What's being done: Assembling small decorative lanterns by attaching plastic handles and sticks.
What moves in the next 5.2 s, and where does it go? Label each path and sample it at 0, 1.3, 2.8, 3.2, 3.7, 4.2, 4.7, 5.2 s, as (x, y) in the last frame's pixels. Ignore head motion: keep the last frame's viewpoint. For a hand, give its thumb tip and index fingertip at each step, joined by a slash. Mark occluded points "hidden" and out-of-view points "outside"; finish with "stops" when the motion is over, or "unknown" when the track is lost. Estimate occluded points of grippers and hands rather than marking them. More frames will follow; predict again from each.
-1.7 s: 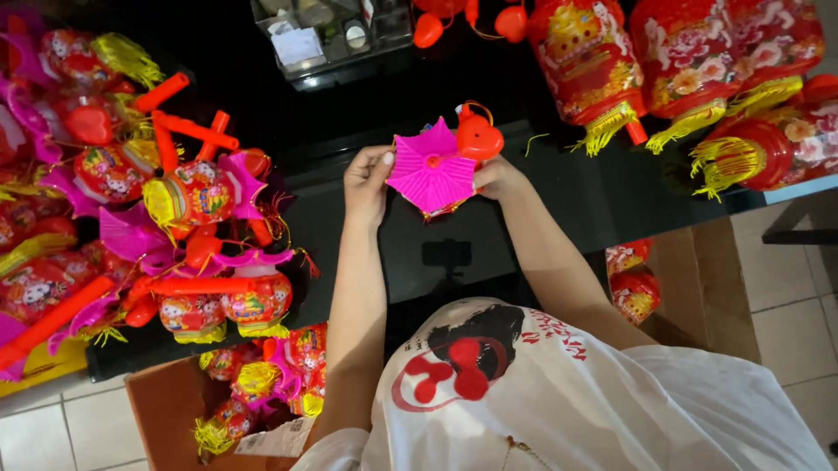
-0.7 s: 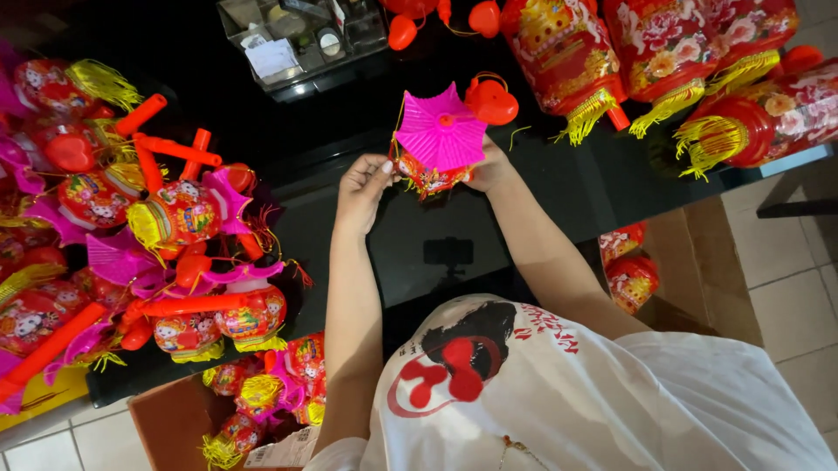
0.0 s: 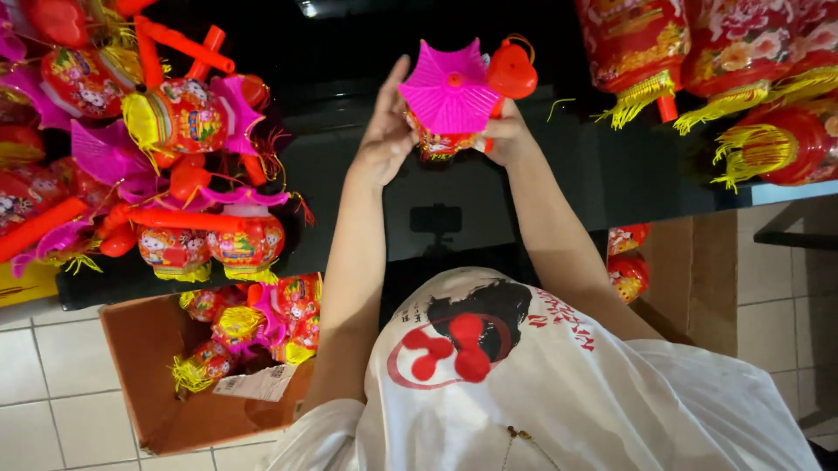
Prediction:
small red lantern with pink roof and yellow fringe: (446, 107) (412, 94) (415, 94) (423, 76) (469, 56) (463, 52) (470, 62) (479, 57)
red plastic handle tube: (492, 128) (504, 56) (473, 79) (486, 77) (528, 64) (524, 60) (526, 76) (538, 73)
left hand: (406, 145)/(404, 67) (409, 124)/(393, 83) (424, 125)/(413, 85) (440, 124)/(423, 145) (412, 116)/(415, 115) (457, 139)/(473, 133) (458, 140)/(467, 128) (469, 135)/(481, 125)
right hand: (468, 134)/(470, 124) (456, 79)/(468, 65) (428, 115)/(446, 99) (437, 92)/(456, 71) (487, 62)/(498, 47) (478, 68)/(492, 52) (488, 88)/(490, 60) (505, 81)/(510, 35)

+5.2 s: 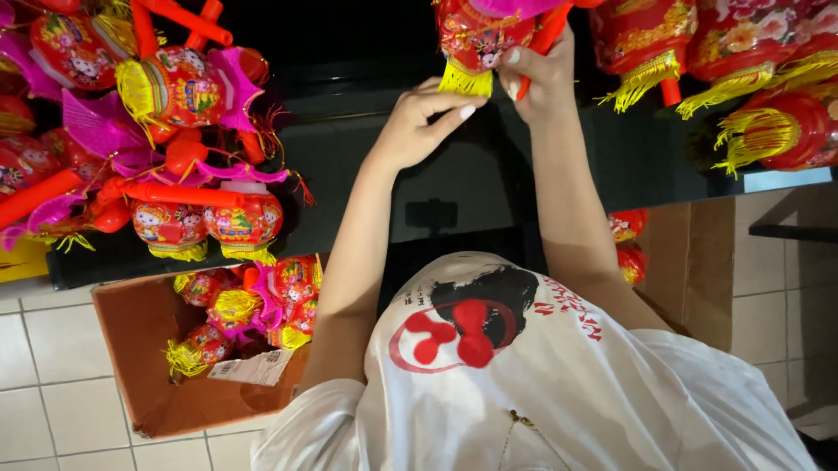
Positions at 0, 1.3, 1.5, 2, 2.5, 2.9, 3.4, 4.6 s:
small red lantern with pink roof and yellow fringe: (482, 29) (496, 41) (498, 38) (505, 49) (513, 83) (455, 69) (421, 67) (395, 78)
red plastic handle tube: (542, 46) hidden hidden hidden (600, 2) (588, 10) (575, 20) (503, 88)
left hand: (470, 111)/(483, 101) (455, 88)/(442, 76) (459, 92)/(443, 80) (447, 95)/(436, 97) (442, 103)/(436, 70) (480, 132)/(424, 38) (449, 112)/(393, 38) (393, 101)/(387, 62)
right hand: (509, 53)/(514, 5) (509, 82)/(506, 15) (509, 88)/(509, 13) (505, 92)/outside (512, 94)/outside (493, 120)/outside (566, 1)/outside (517, 78)/(488, 77)

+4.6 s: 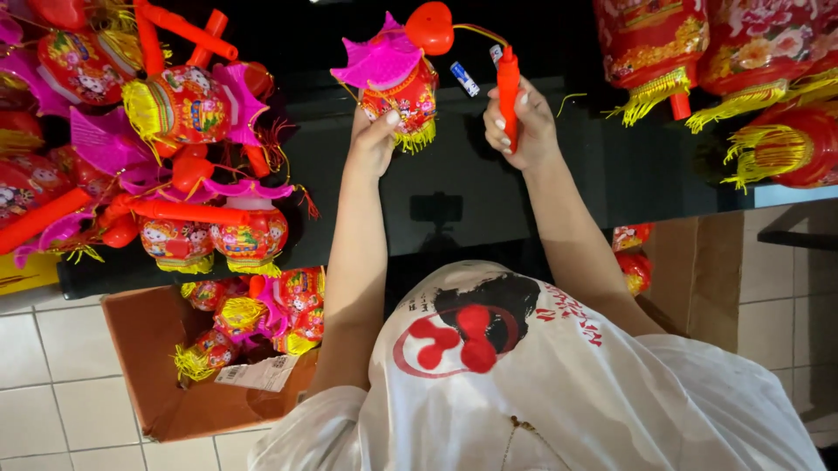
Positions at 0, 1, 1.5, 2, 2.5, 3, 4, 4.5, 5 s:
small red lantern with pink roof and yellow fringe: (398, 92) (399, 100) (416, 168) (428, 174) (417, 132) (421, 106) (416, 98) stops
red plastic handle tube: (508, 105) (494, 105) (517, 127) (519, 135) (514, 123) (503, 116) (511, 106) stops
left hand: (396, 116)/(390, 75) (442, 144)/(399, 71) (453, 153)/(439, 143) (461, 163)/(439, 150) (428, 152)/(440, 96) (405, 106)/(411, 81) (390, 100)/(401, 86) (390, 99)/(402, 84) (401, 108)/(401, 76)
right hand: (522, 95)/(493, 93) (489, 121)/(488, 95) (499, 178)/(497, 169) (503, 199)/(503, 179) (516, 119)/(498, 99) (516, 85)/(491, 86) (512, 88)/(495, 71) (524, 79)/(490, 68) (510, 92)/(486, 70)

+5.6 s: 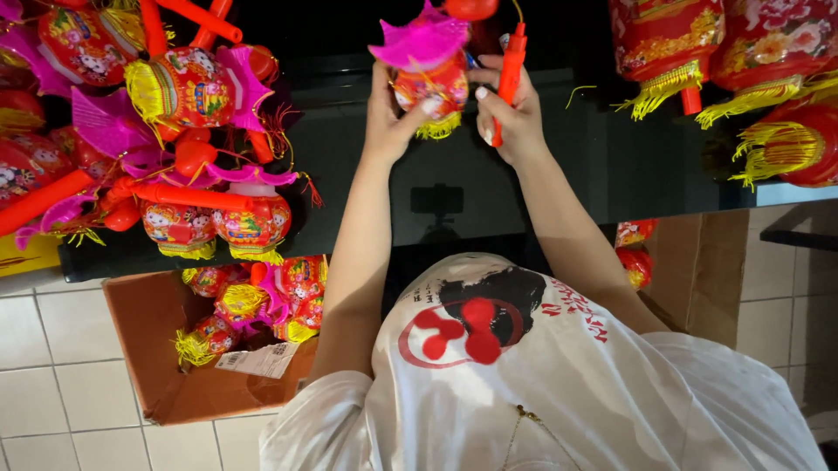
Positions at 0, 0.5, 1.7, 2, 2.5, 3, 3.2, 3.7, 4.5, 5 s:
small red lantern with pink roof and yellow fringe: (429, 76) (432, 69) (387, 79) (379, 81) (324, 114) stops
red plastic handle tube: (505, 94) (502, 94) (496, 96) (498, 93) (493, 100) (472, 90) (478, 87) (479, 77) (478, 78) (467, 89)
left hand: (438, 104)/(408, 55) (447, 113)/(402, 56) (402, 89)/(352, 66) (405, 97)/(337, 70) (469, 66)/(471, 36) (439, 70)/(439, 51) (432, 66)/(433, 46) (423, 60)/(424, 43) stops
right hand: (477, 92)/(479, 62) (470, 95)/(481, 81) (504, 71)/(481, 95) (502, 71)/(473, 82) (486, 92)/(471, 84) (486, 103)/(472, 88) (484, 99)/(485, 67) (501, 85)/(500, 60) (500, 89)/(498, 64) (496, 86)/(489, 69)

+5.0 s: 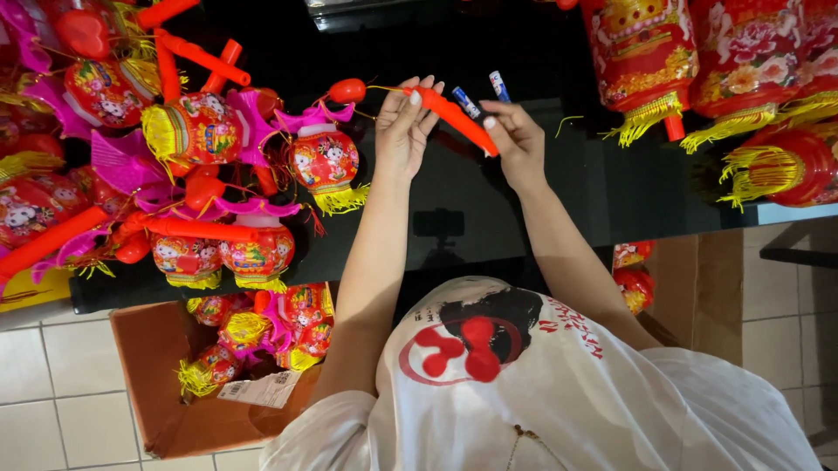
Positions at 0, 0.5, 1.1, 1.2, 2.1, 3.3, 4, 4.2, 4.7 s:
red plastic handle tube: (462, 124) (446, 141) (457, 120) (453, 118) (448, 114) (477, 110) (463, 125) (463, 122) (460, 116)
left hand: (415, 98)/(416, 82) (408, 95)/(411, 84) (466, 137)/(448, 120) (456, 131)/(444, 117) (452, 121)/(447, 104) (470, 126)/(466, 101) (442, 97)/(442, 70) (448, 97)/(448, 77) (447, 99)/(449, 82)
right hand: (490, 121)/(482, 106) (428, 170)/(438, 137) (476, 108)/(483, 89) (476, 108)/(482, 93) (483, 96)/(478, 64) (477, 113)/(468, 92) (455, 127)/(462, 105) (457, 126)/(462, 105) (465, 125)/(466, 116)

